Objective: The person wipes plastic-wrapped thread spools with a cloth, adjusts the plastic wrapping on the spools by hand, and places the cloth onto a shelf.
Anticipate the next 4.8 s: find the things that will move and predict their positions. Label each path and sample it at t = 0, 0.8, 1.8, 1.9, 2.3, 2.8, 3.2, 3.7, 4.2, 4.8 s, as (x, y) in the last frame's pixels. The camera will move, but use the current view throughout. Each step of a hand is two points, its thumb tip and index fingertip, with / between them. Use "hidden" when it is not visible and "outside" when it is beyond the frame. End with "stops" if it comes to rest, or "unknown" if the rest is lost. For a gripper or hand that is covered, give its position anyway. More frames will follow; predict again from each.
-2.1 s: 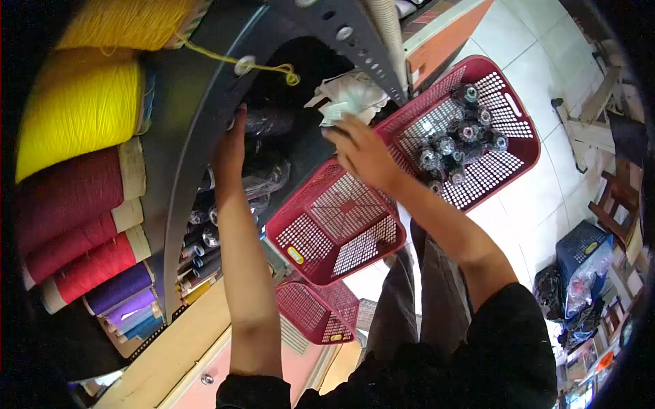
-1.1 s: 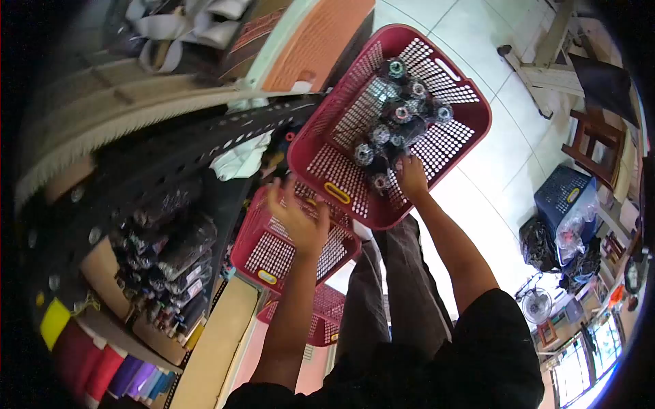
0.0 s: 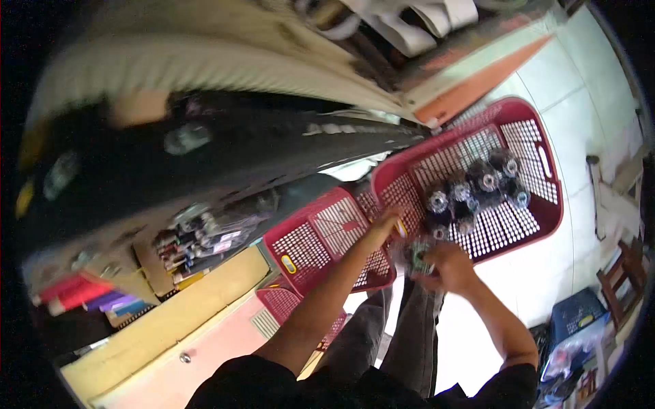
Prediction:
white cloth: (353, 169) (353, 169) (353, 169) (353, 169) (353, 169) (349, 138) (369, 122) (362, 121) (316, 260) (241, 398)
plastic-wrapped black thread spool with green core: (418, 256) (333, 384) (295, 404) (287, 403) (268, 393) (278, 382) (285, 371) (276, 370) (265, 378) (250, 393)
left hand: (398, 214)/(405, 208) (302, 347)/(374, 356) (266, 377)/(328, 380) (258, 378)/(320, 379) (237, 360)/(282, 370) (249, 350)/(285, 352) (257, 347)/(279, 346) (245, 345)/(276, 341) (237, 347)/(262, 349) (224, 374)/(248, 376)

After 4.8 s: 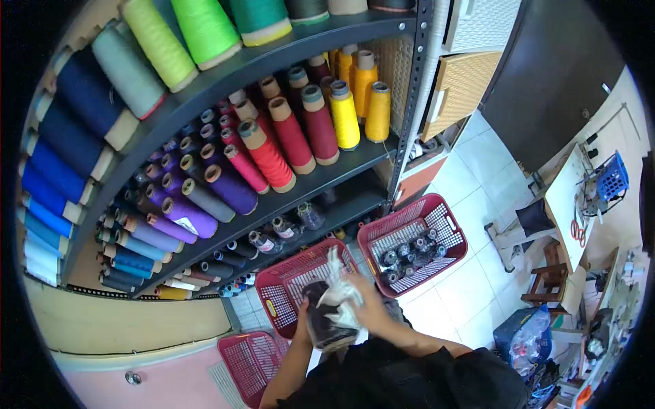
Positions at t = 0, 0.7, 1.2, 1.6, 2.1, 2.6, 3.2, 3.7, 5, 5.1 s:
white cloth: (340, 293) (285, 341) (291, 348) (286, 363) (276, 369) (281, 369) (304, 368) (294, 364) stops
plastic-wrapped black thread spool with green core: (325, 317) (292, 341) (297, 343) (303, 355) (297, 365) (283, 368) (292, 355) (296, 363) stops
left hand: (305, 298)/(328, 295) (269, 310)/(289, 291) (271, 313)/(291, 300) (271, 324)/(290, 312) (260, 337)/(280, 321) (264, 355)/(260, 327) (270, 343)/(274, 320) (283, 348)/(278, 323) stops
right hand: (352, 294)/(348, 271) (294, 352)/(267, 336) (308, 360)/(280, 341) (302, 370)/(273, 351) (290, 370)/(261, 354) (289, 367)/(264, 344) (311, 367)/(293, 350) (306, 366)/(285, 343) stops

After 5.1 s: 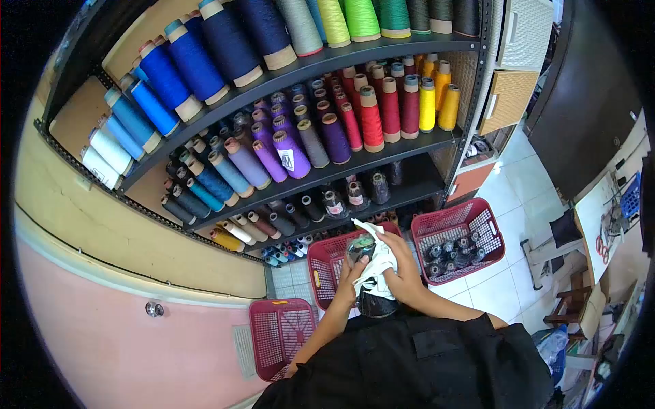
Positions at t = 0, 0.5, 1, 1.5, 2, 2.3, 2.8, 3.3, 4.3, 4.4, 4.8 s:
white cloth: (377, 266) (378, 266) (381, 254) (388, 261) (391, 248) (383, 257) (387, 252) (362, 288) (391, 253) (392, 274) (401, 242)
plastic-wrapped black thread spool with green core: (370, 278) (372, 278) (375, 282) (362, 274) (371, 281) (369, 280) (378, 286) (353, 280) (360, 280) (365, 281) (349, 276)
left hand: (366, 255)/(363, 240) (366, 256)/(364, 241) (365, 262)/(357, 240) (347, 259)/(351, 241) (355, 268)/(358, 244) (358, 269)/(357, 241) (369, 274)/(365, 246) (340, 265)/(350, 247) (344, 273)/(344, 246) (357, 276)/(347, 246) (317, 277)/(321, 237)
right hand: (388, 265)/(381, 236) (390, 265)/(384, 234) (388, 249)/(383, 219) (393, 257)/(391, 228) (392, 244)/(386, 213) (382, 249)/(373, 225) (385, 242)/(374, 216) (376, 286)/(346, 262) (369, 253)/(369, 229) (374, 250)/(363, 232) (386, 246)/(369, 251)

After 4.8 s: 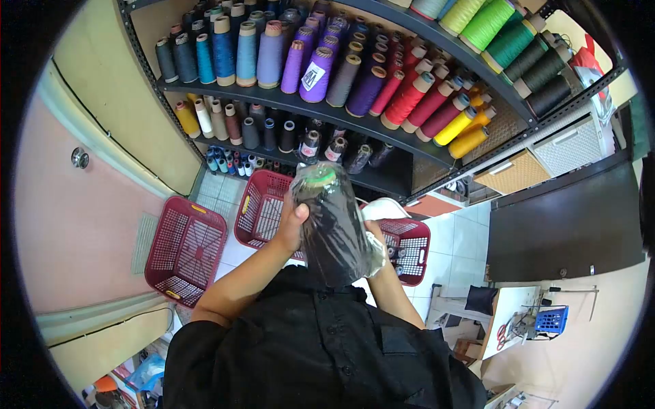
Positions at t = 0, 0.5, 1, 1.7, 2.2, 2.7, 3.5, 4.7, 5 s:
white cloth: (381, 220) (336, 241) (367, 245) (408, 253) (398, 242) (384, 245) (410, 227) (387, 232) (394, 228)
plastic-wrapped black thread spool with green core: (331, 225) (339, 206) (338, 241) (346, 212) (354, 243) (342, 239) (350, 244) (325, 235) (308, 231)
left hand: (302, 207)/(318, 168) (327, 208)/(340, 201) (335, 226)/(351, 206) (310, 199)/(335, 188) (346, 255)/(348, 199) (332, 242)/(340, 202) (335, 247)/(349, 198) (314, 215)/(321, 208) (279, 197)/(331, 197)
right hand: (365, 215)/(345, 210) (329, 249)/(330, 213) (364, 241)/(368, 213) (399, 260)/(402, 210) (401, 218)/(407, 186) (377, 224)/(376, 188) (432, 196)/(409, 170) (420, 205)/(399, 178) (435, 206)/(400, 178)

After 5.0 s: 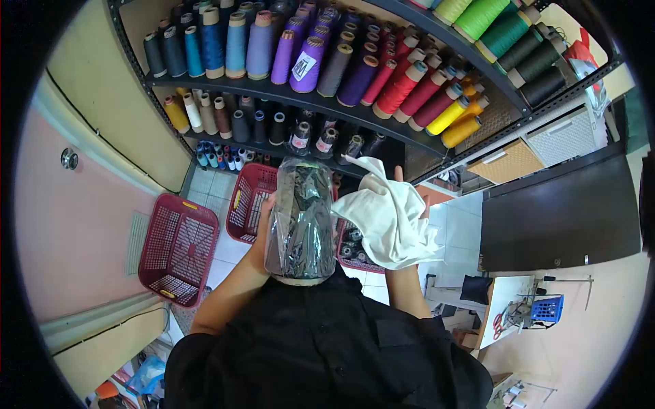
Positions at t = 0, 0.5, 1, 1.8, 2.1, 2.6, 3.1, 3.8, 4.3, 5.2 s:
white cloth: (390, 218) (364, 222) (342, 212) (361, 204) (391, 199) (356, 224) (378, 209) (341, 209) (344, 208) (350, 220)
plastic-wrapped black thread spool with green core: (302, 222) (298, 223) (285, 224) (274, 220) (285, 224) (295, 233) (291, 216) (278, 216) (308, 233) (305, 223)
left hand: (271, 188)/(324, 187) (269, 187)/(324, 188) (241, 189)/(312, 184) (235, 188)/(298, 184) (259, 192)/(296, 185) (276, 191)/(313, 187) (263, 186)/(301, 188) (262, 192)/(288, 175) (286, 206)/(308, 210) (286, 193)/(314, 200)
right hand: (431, 195)/(395, 166) (389, 201)/(355, 187) (356, 219)/(342, 205) (403, 211)/(388, 191) (436, 207)/(419, 182) (387, 208)/(372, 191) (422, 202)/(409, 187) (381, 201)/(380, 195) (340, 213)/(343, 197) (342, 215)/(351, 200)

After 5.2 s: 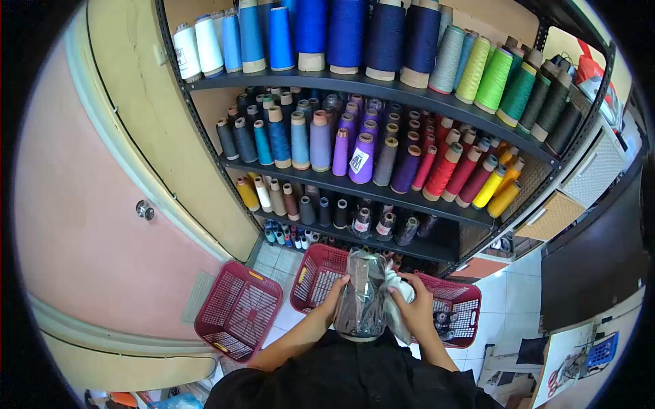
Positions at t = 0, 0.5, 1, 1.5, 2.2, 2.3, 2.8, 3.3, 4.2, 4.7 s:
white cloth: (399, 293) (404, 293) (402, 289) (387, 292) (404, 286) (376, 313) (372, 317) (411, 279) (393, 306) (391, 318)
plastic-wrapped black thread spool with green core: (362, 297) (364, 307) (365, 301) (366, 313) (365, 303) (358, 289) (361, 289) (381, 300) (363, 293) (383, 295)
left hand: (347, 272)/(370, 278) (353, 282)/(380, 295) (351, 275)/(376, 282) (367, 281)/(379, 289) (353, 280)/(373, 288) (343, 274)/(370, 281) (340, 275)/(372, 274) (366, 279)/(379, 283) (345, 274)/(377, 271) (364, 278)/(390, 279)
right hand: (392, 290)/(400, 277) (405, 276)/(412, 268) (396, 285)/(394, 274) (373, 296)/(382, 274) (393, 285)/(393, 278) (360, 322)/(356, 313) (361, 327)/(354, 319) (409, 278)/(404, 268) (384, 309)/(381, 293) (381, 327)/(378, 308)

